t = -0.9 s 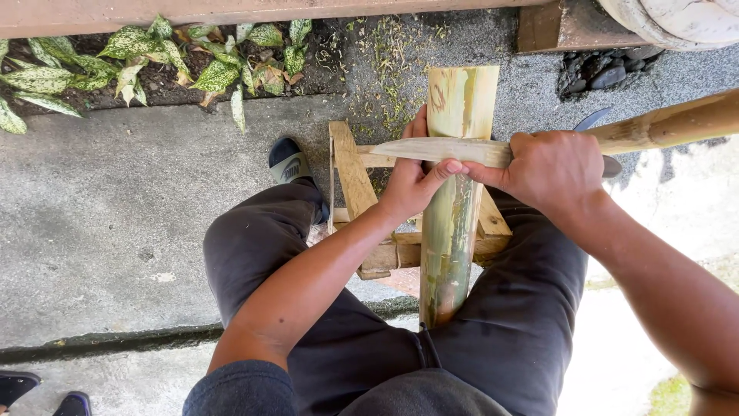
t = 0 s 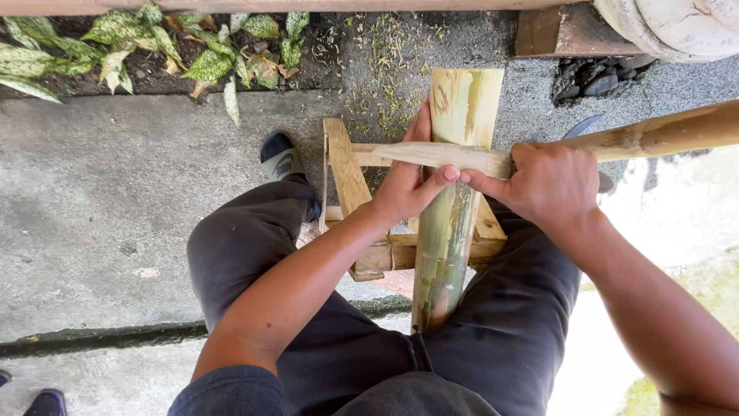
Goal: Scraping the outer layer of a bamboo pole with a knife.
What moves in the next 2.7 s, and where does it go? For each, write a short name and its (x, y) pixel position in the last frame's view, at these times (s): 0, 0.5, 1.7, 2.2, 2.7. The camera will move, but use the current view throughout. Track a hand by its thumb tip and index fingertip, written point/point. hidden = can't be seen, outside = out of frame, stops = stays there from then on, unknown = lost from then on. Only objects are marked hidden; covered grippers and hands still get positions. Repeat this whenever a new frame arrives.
large steel knife: (483, 162) (484, 151) (486, 106) (485, 163) (486, 169)
left hand: (456, 171)/(420, 102) (455, 160)/(421, 99) (453, 117)/(457, 106) (458, 174)/(422, 104) (458, 177)/(424, 114)
right hand: (462, 181)/(528, 181) (462, 173)/(531, 175) (470, 132)/(538, 137) (463, 185)/(532, 186) (467, 184)/(534, 189)

